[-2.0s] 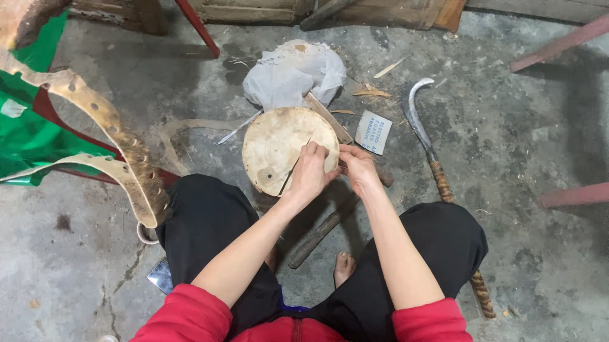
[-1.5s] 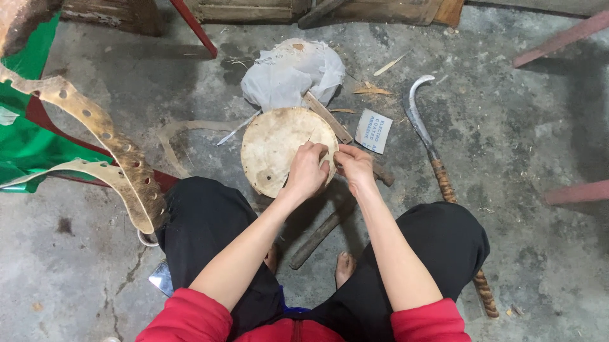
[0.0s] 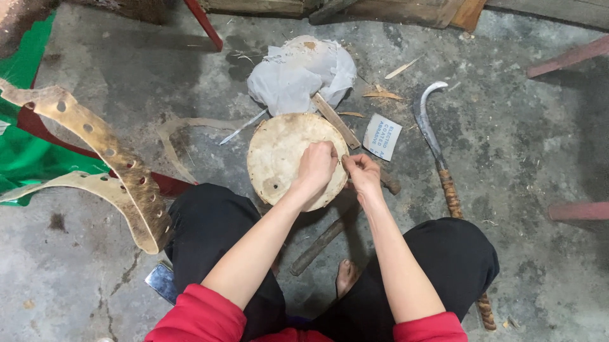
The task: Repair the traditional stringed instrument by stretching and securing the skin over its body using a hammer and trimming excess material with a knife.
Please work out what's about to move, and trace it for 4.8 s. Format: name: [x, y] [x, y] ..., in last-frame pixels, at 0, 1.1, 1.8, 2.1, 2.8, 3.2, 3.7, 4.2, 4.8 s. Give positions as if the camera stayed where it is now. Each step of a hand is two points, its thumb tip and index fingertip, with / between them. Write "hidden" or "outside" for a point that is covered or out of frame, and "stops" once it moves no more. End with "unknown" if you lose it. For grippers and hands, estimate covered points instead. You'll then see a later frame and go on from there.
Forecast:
left hand: [334, 159]/[335, 160] [329, 132]/[333, 114] [330, 142]/[333, 127] [329, 141]/[333, 126] [337, 170]/[338, 166] [338, 166]/[339, 164] stops
right hand: [343, 158]/[344, 160] [340, 151]/[343, 152] [339, 151]/[341, 154] [338, 149]/[341, 147] [338, 149]/[339, 145] [339, 149]/[343, 148] [342, 151]/[347, 151] [345, 159]/[349, 155] [346, 161]/[351, 156]

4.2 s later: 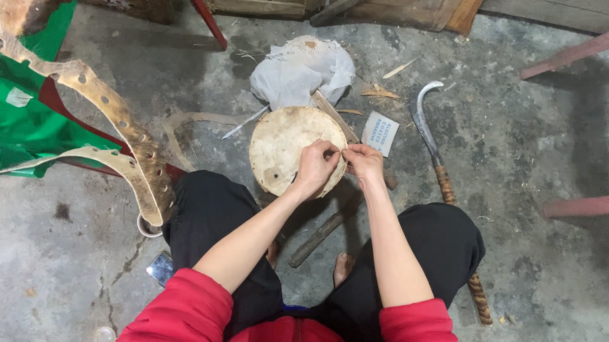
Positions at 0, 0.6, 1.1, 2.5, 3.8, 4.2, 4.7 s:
claw hammer with wooden handle: [334, 221] [334, 221] [334, 221] [334, 221] [334, 221] [340, 215] [358, 220]
right hand: [343, 150]/[347, 147] [344, 153]/[349, 149] [344, 155]/[346, 150] [343, 154]/[347, 150] [366, 166]/[368, 170] [344, 199]/[367, 202] [362, 189]/[379, 198]

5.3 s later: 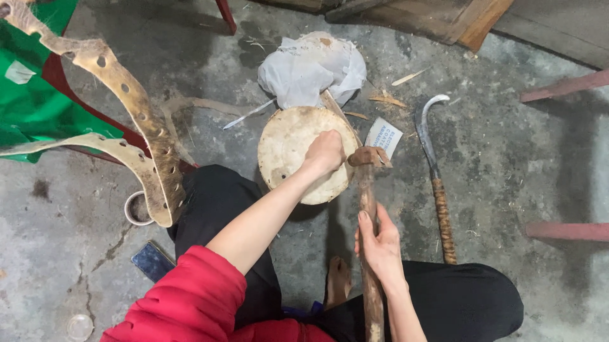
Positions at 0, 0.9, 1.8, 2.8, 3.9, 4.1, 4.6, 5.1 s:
claw hammer with wooden handle: [369, 228] [372, 225] [368, 226] [374, 225] [369, 220] [364, 222] [372, 223] [392, 240]
right hand: [361, 213]/[357, 209] [365, 216]/[366, 198] [362, 215]/[365, 202] [368, 213]/[364, 214] [363, 211]/[359, 202] [357, 209]/[357, 198] [366, 216]/[364, 199] [387, 222]/[383, 216]

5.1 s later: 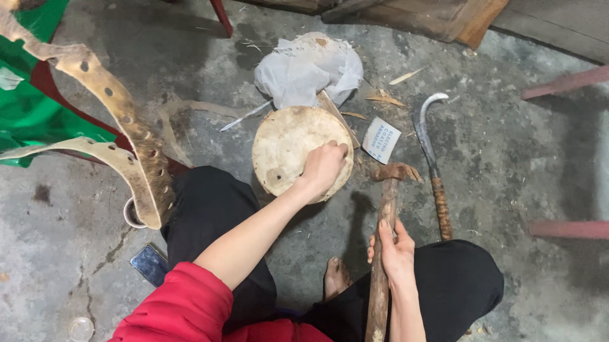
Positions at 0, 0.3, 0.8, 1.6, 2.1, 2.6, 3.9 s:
claw hammer with wooden handle: [384, 239] [382, 245] [379, 243] [361, 229] [371, 230] [371, 228] [361, 227]
left hand: [334, 158]/[340, 161] [341, 157]/[341, 160] [344, 157]/[342, 158] [341, 166]/[342, 163] [343, 184]/[340, 159] [343, 181]/[341, 160] [338, 183]/[339, 165]
right hand: [382, 222]/[378, 216] [381, 223]/[376, 224] [377, 221]/[372, 218] [351, 212]/[351, 198] [360, 214]/[357, 209] [360, 213]/[359, 200] [347, 207]/[345, 194]

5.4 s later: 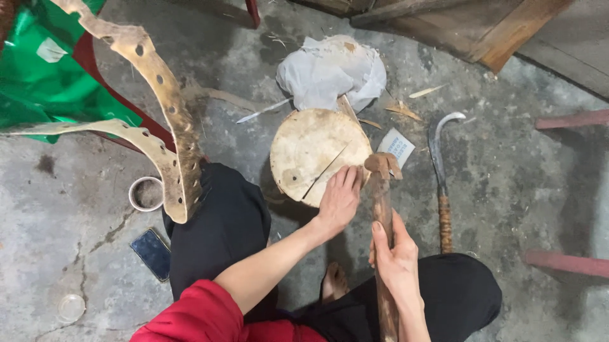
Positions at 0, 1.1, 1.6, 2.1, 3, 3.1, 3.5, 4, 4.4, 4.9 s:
claw hammer with wooden handle: [383, 236] [348, 225] [333, 218] stops
left hand: [355, 189]/[360, 168] [357, 201]/[360, 174] [320, 134]/[314, 116] [303, 149]/[278, 126] [328, 178]/[303, 132] [330, 179]/[304, 132] [328, 180]/[302, 131] [327, 181]/[304, 132] [341, 190]/[333, 151] [331, 224]/[334, 168]
right hand: [376, 223]/[376, 207] [371, 201]/[382, 205] [363, 167]/[370, 165] [362, 161]/[365, 162] [364, 168]/[374, 159] [369, 170]/[374, 160] [369, 168]/[368, 159] [369, 170]/[369, 161] [364, 165]/[364, 160] [363, 164]/[363, 161]

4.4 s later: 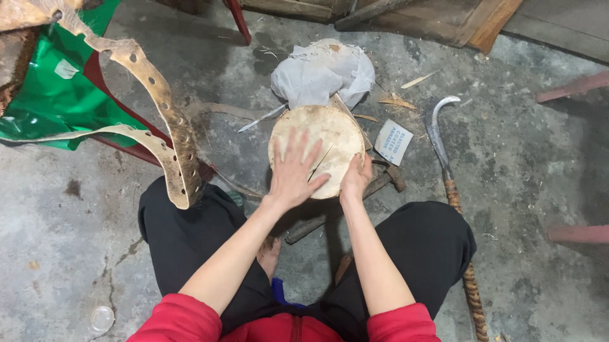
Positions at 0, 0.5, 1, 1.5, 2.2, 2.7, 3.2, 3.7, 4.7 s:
left hand: [333, 176]/[322, 141] [329, 211]/[326, 157] [326, 206]/[329, 160] [326, 205]/[330, 162] [330, 217]/[333, 154] [294, 135]/[289, 110] [294, 134]/[289, 109] [289, 164]/[269, 149] [292, 173]/[271, 154]
right hand: [355, 152]/[356, 148] [354, 152]/[355, 149] [354, 154]/[356, 150] [352, 154]/[357, 150] [354, 145]/[358, 141] [351, 148]/[358, 145] [348, 147]/[356, 142] [350, 176]/[378, 175] [343, 190]/[347, 189]

